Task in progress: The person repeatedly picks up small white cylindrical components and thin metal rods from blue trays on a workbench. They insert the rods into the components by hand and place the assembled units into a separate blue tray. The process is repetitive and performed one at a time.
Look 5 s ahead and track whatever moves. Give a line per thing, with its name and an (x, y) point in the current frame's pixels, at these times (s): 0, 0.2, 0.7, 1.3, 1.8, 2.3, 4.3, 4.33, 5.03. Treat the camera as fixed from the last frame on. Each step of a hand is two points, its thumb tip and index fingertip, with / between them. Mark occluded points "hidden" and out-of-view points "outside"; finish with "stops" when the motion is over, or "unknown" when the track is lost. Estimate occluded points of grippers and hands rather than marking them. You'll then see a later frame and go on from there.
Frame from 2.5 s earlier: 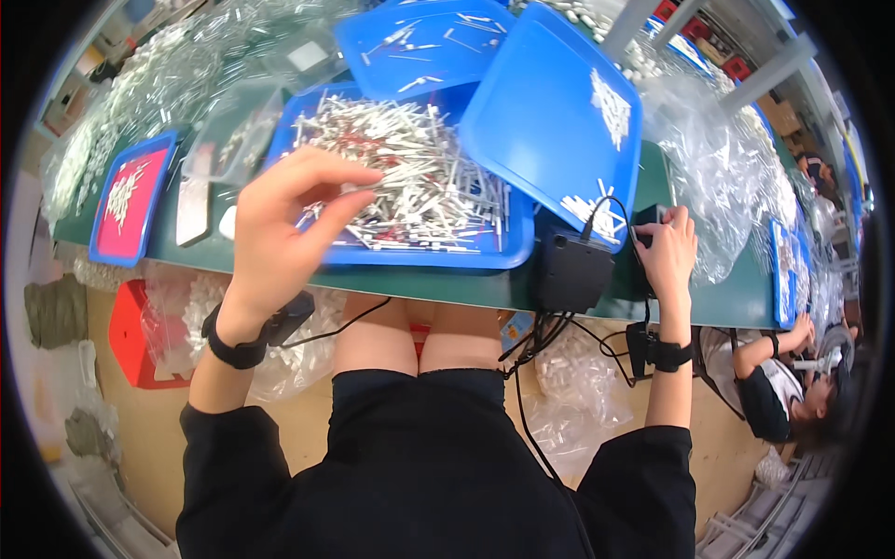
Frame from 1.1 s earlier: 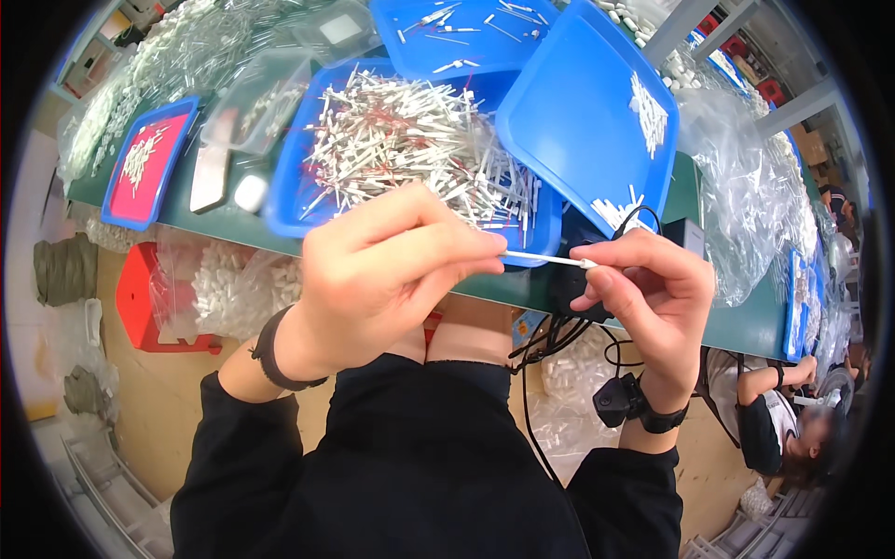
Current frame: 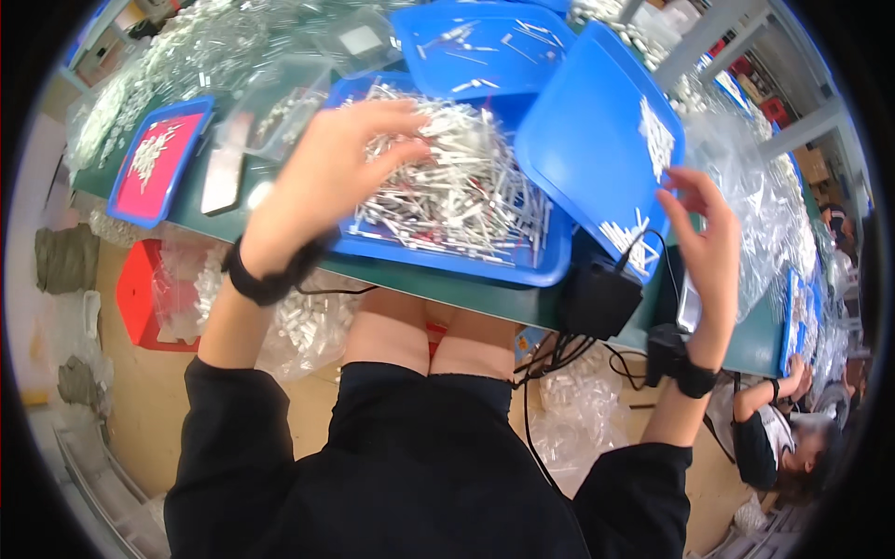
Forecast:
thin rod with white collar: hidden hidden hidden (487, 155) (591, 242) (550, 222) hidden hidden hidden
small white cylindrical sleeve: hidden hidden hidden (658, 216) (624, 249) (572, 227) hidden hidden hidden
small white cylindrical sleeve: hidden hidden hidden hidden hidden hidden (656, 227) (665, 222) (619, 266)
left hand: (408, 137)/(418, 111) (282, 75)/(283, 70) (289, 107)/(283, 111) (469, 156)/(520, 130) (521, 237)/(586, 226) (512, 226)/(542, 204) (306, 70)/(325, 59) (321, 80)/(343, 66) (524, 245)/(550, 232)
right hand: (663, 208)/(674, 183) (666, 221)/(672, 217) (651, 208)/(657, 206) (660, 227)/(656, 207) (624, 255)/(609, 237) (592, 239)/(599, 233) (663, 235)/(664, 221) (667, 232)/(668, 217) (623, 273)/(618, 258)

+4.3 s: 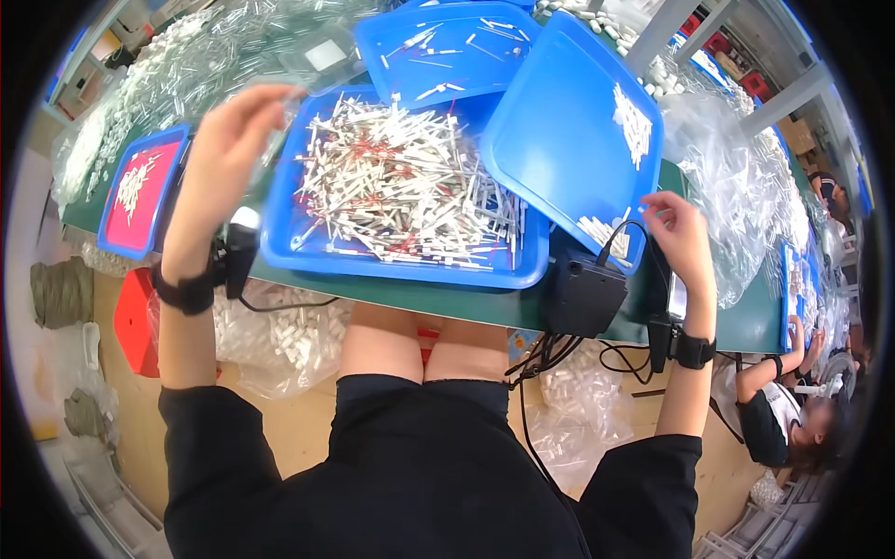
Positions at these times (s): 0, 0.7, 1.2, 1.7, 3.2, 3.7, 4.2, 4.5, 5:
thin rod with white collar: hidden (537, 258) (532, 242) (479, 240) hidden hidden hidden hidden hidden
small white cylindrical sleeve: (645, 208) (587, 265) (546, 240) (507, 245) hidden hidden hidden hidden hidden
thin rod with white collar: hidden hidden hidden hidden hidden hidden (317, 67) (417, 193) (524, 258)
small white cylindrical sleeve: hidden hidden hidden hidden hidden hidden hidden (679, 193) (594, 256)
left hand: (278, 107)/(298, 89) (483, 254)/(504, 241) (483, 264)/(512, 243) (464, 251)/(475, 231) (269, 137)/(265, 135) (265, 124)/(265, 123) (291, 95)/(311, 74) (400, 190)/(439, 169) (463, 266)/(481, 255)
right hand: (648, 218)/(648, 202) (593, 272)/(585, 257) (554, 246)/(558, 230) (528, 253)/(535, 242) (630, 231)/(642, 229) (630, 243)/(636, 235) (634, 236)/(637, 226) (685, 204)/(685, 188) (590, 259)/(604, 222)

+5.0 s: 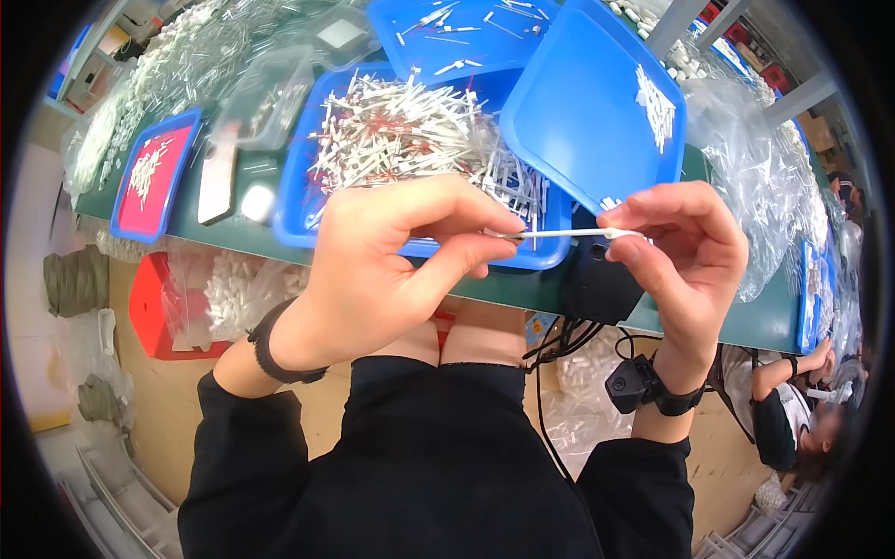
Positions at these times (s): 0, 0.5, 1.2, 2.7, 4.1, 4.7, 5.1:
thin rod with white collar: (545, 233) (544, 238) (513, 251) hidden hidden hidden hidden
small white cylindrical sleeve: (620, 233) (561, 235) (532, 252) hidden hidden hidden hidden
thin rod with white collar: hidden hidden hidden hidden (491, 167) (546, 229) (547, 222)
small white cylindrical sleeve: hidden hidden hidden hidden (662, 179) (598, 233) (612, 231)
left hand: (481, 241)/(500, 230) (496, 241)/(518, 228) (489, 250)/(499, 232) (276, 111)/(271, 113) (438, 190)/(453, 161) (488, 237)/(512, 216) (490, 230)/(514, 208)
right hand: (615, 237)/(630, 197) (580, 244)/(579, 223) (554, 259)/(549, 241) (657, 222)/(664, 216) (674, 183)/(666, 149) (601, 240)/(593, 216) (617, 233)/(620, 212)

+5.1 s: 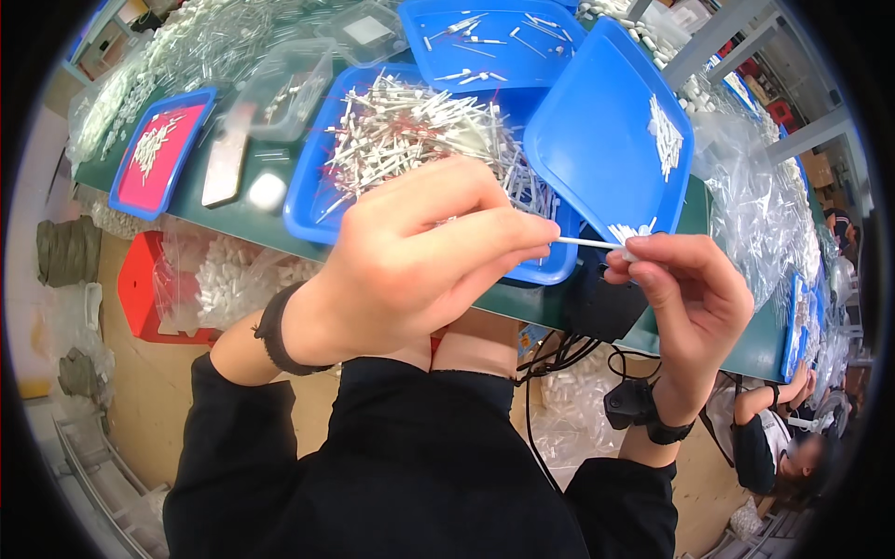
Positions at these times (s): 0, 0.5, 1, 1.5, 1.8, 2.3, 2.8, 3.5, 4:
thin rod with white collar: (573, 240) (558, 253) (548, 271) (531, 263) (368, 69) hidden hidden hidden hidden
small white cylindrical sleeve: (628, 254) (582, 252) (571, 272) (555, 270) (389, 64) hidden hidden hidden hidden
small white cylindrical sleeve: hidden hidden hidden hidden hidden hidden hidden (704, 186) (589, 244)
left hand: (516, 243)/(546, 224) (527, 258)/(556, 236) (516, 266)/(541, 256) (507, 259)/(534, 250) (355, 71)/(352, 63) (296, 93)/(283, 100) (300, 94)/(289, 108) (285, 88)/(276, 83) (482, 207)/(466, 175)
right hand: (632, 257)/(637, 238) (590, 254)/(598, 240) (581, 272)/(590, 260) (544, 277)/(554, 222) (651, 159)/(656, 129) (650, 162)/(653, 156) (654, 170)/(657, 157) (707, 199)/(708, 194) (588, 257)/(588, 232)

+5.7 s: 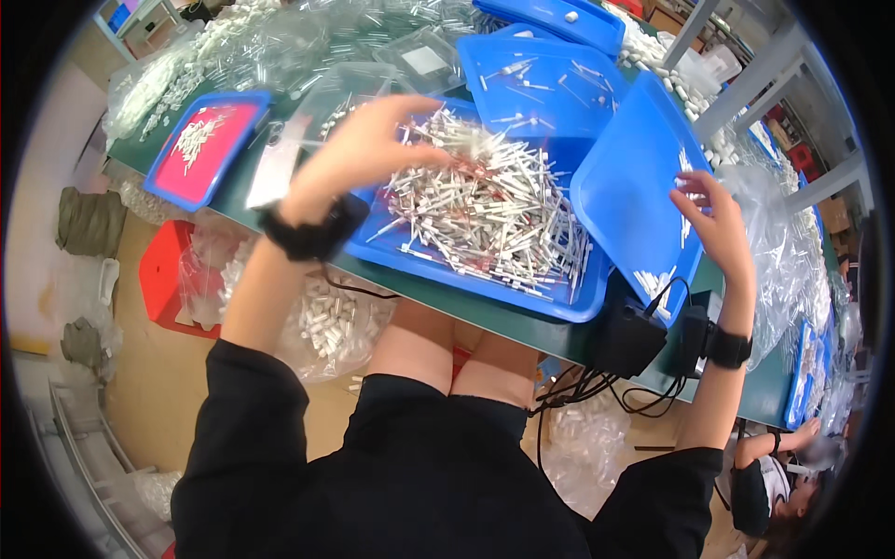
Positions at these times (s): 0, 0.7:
left hand: (441, 133)/(432, 114) (341, 111)/(342, 108)
right hand: (670, 205)/(677, 180) (684, 235)/(684, 226)

